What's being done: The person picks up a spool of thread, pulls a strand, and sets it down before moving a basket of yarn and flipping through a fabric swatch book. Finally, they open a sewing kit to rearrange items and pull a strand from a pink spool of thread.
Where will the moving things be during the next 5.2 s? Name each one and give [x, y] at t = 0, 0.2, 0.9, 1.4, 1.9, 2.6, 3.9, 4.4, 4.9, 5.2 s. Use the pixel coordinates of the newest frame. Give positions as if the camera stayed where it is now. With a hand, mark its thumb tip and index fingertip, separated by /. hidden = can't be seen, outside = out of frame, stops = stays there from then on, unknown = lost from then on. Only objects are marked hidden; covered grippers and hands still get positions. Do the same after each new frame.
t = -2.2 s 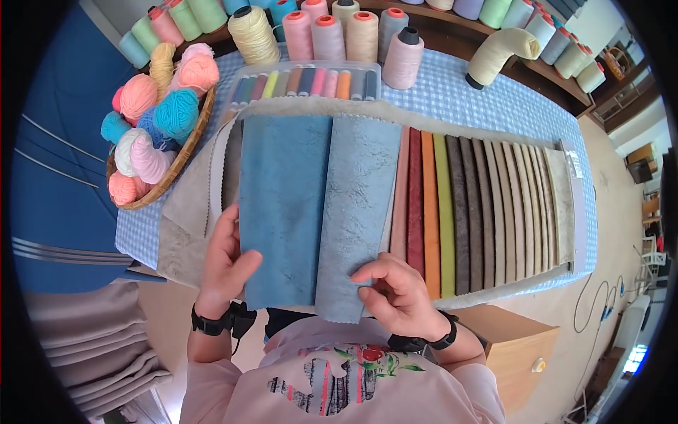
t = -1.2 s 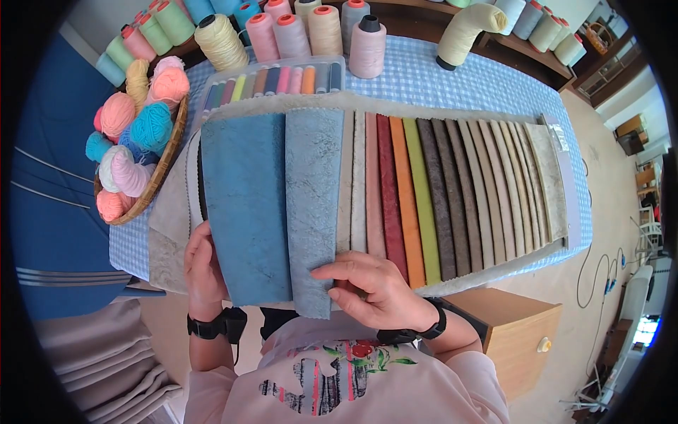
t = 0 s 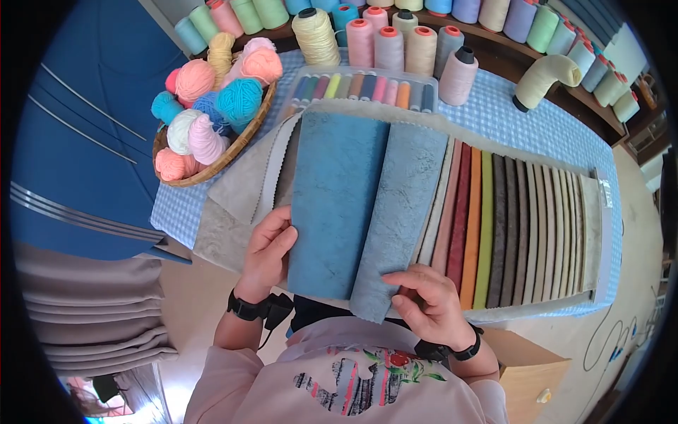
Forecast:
fabric swatch book: [434, 210] [434, 211] [439, 212] [443, 217] [440, 215] [404, 217] [421, 222] [391, 211] [428, 219] [444, 217]
left hand: [292, 229]/[304, 207] [292, 229]/[303, 208] [289, 233]/[299, 211] [294, 229]/[298, 211] [300, 213]/[309, 197] [289, 212]/[287, 194] [299, 241]/[301, 217] [294, 250]/[297, 212] [294, 251]/[297, 213] [286, 248]/[291, 205]
right hand: [398, 298]/[388, 278] [404, 291]/[413, 254] [398, 298]/[390, 280] [398, 298]/[392, 283] [397, 301]/[394, 290] [413, 308]/[415, 297] [421, 269]/[420, 264] [427, 263]/[425, 251] [373, 276]/[367, 254] [372, 286]/[369, 264]

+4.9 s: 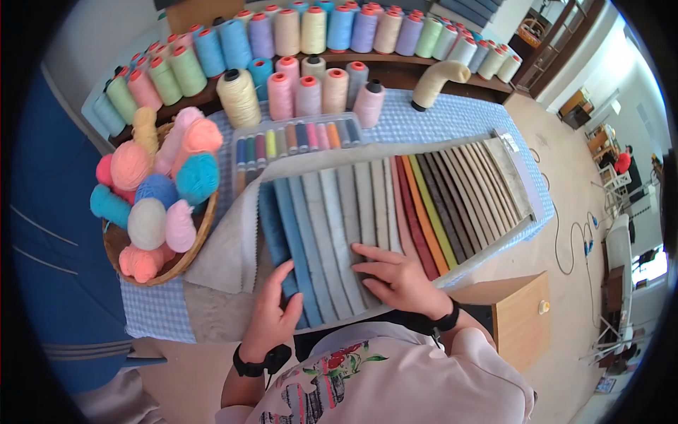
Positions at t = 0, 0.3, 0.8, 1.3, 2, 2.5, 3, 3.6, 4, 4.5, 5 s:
fabric swatch book: [392, 223] [395, 217] [377, 223] [370, 225] [381, 226] [389, 225] [392, 224] [391, 225] [402, 214] [401, 216] [397, 216]
left hand: [298, 295]/[288, 263] [289, 297]/[277, 259] [283, 294]/[269, 257] [276, 290]/[262, 263] [277, 292]/[265, 267] [286, 294]/[278, 270] [285, 295]/[276, 268] [291, 292]/[283, 269] [345, 278]/[326, 237] [347, 270]/[342, 243] [348, 275]/[342, 245]
right hand: [371, 283]/[360, 268] [376, 288]/[368, 273] [449, 311]/[435, 305] [590, 287]/[593, 277] [545, 288]/[548, 283] [564, 307]/[572, 307] [543, 272]/[554, 263] [541, 281]/[559, 277] [399, 289]/[374, 285] [385, 299]/[383, 281] [409, 271]/[427, 266]

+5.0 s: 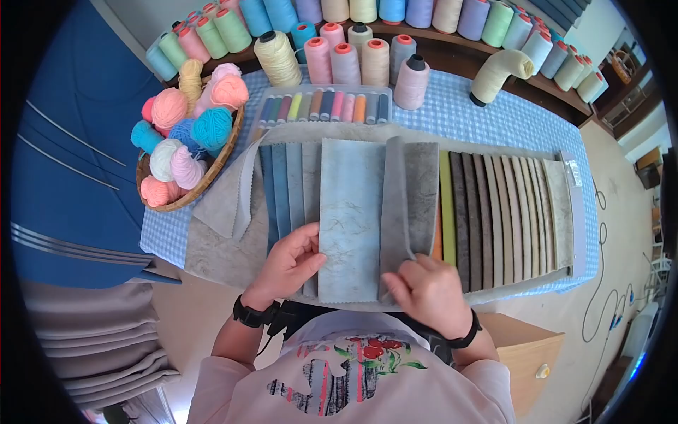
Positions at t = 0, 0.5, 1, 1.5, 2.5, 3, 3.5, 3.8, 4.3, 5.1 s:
left hand: [323, 258]/[329, 226] [321, 259]/[326, 226] [318, 258]/[322, 243] [317, 256]/[318, 252] [339, 269]/[329, 263] [337, 269]/[328, 266] [338, 266]/[335, 254] [339, 269]/[360, 261] stops
right hand: [387, 279]/[409, 282] [397, 268]/[415, 279] [398, 269]/[416, 280] [387, 295]/[388, 254] [402, 275]/[405, 266] [406, 272]/[411, 246] [384, 296]/[376, 274] [379, 295]/[385, 278] [439, 260]/[442, 280] [385, 283]/[388, 271]

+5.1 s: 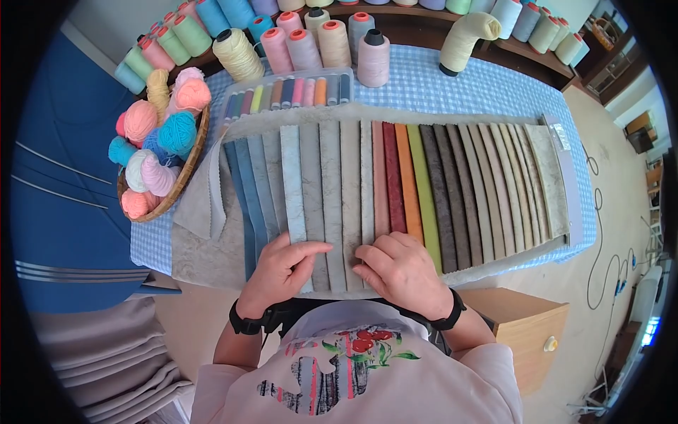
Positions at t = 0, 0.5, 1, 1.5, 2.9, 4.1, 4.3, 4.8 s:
fabric swatch book: [378, 196] [379, 195] [378, 196] [381, 195] [385, 202] [388, 202] stops
left hand: [310, 257]/[328, 247] [308, 256]/[325, 248] [310, 257]/[327, 247] [311, 257]/[326, 247] [309, 254]/[327, 247] [308, 255]/[327, 247] [309, 255]/[323, 245] [374, 279]/[385, 236]
right hand: [362, 268]/[363, 256] [367, 264]/[384, 253] [388, 261]/[374, 246] [452, 252]/[444, 245] [409, 252]/[414, 228] [484, 236]/[490, 214] [484, 236]/[490, 214] [472, 239]/[481, 217]

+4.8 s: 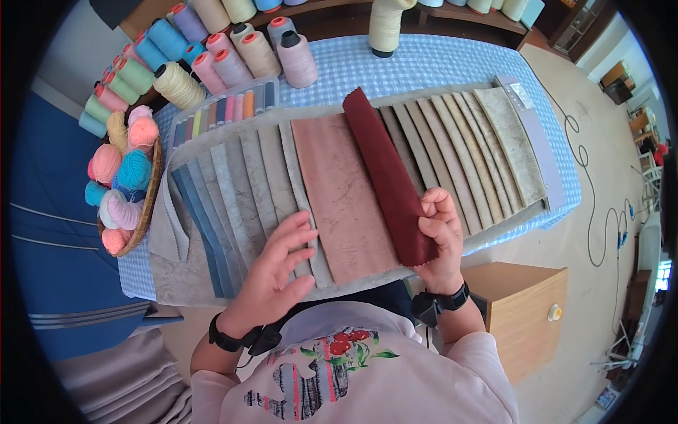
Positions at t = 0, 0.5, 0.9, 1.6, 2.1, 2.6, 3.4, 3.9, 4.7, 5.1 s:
left hand: [310, 279]/[314, 236] [311, 262]/[312, 207] [324, 245]/[329, 200] [299, 236]/[325, 198] unknown
right hand: [419, 223]/[426, 198] [402, 230]/[407, 209] [351, 269]/[345, 262] [347, 272]/[347, 262] [350, 273]/[351, 266] [424, 232]/[428, 217] [485, 195]/[486, 200] [423, 239]/[434, 213] [485, 199]/[491, 187] [447, 216]/[460, 193]

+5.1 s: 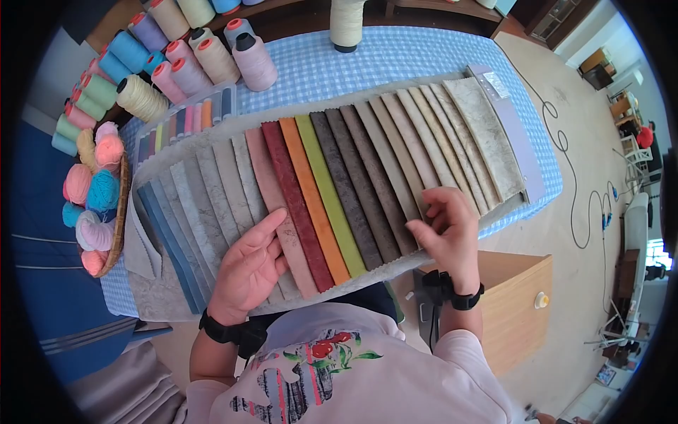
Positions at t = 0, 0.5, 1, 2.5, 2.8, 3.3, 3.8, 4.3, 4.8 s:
right hand: [416, 218]/[429, 194] [477, 196]/[474, 190] [492, 196]/[480, 174] [445, 213]/[441, 209] [409, 225]/[411, 216] [459, 200]/[463, 202] [488, 190]/[484, 194] [474, 210]/[471, 218] [526, 174]/[530, 164]

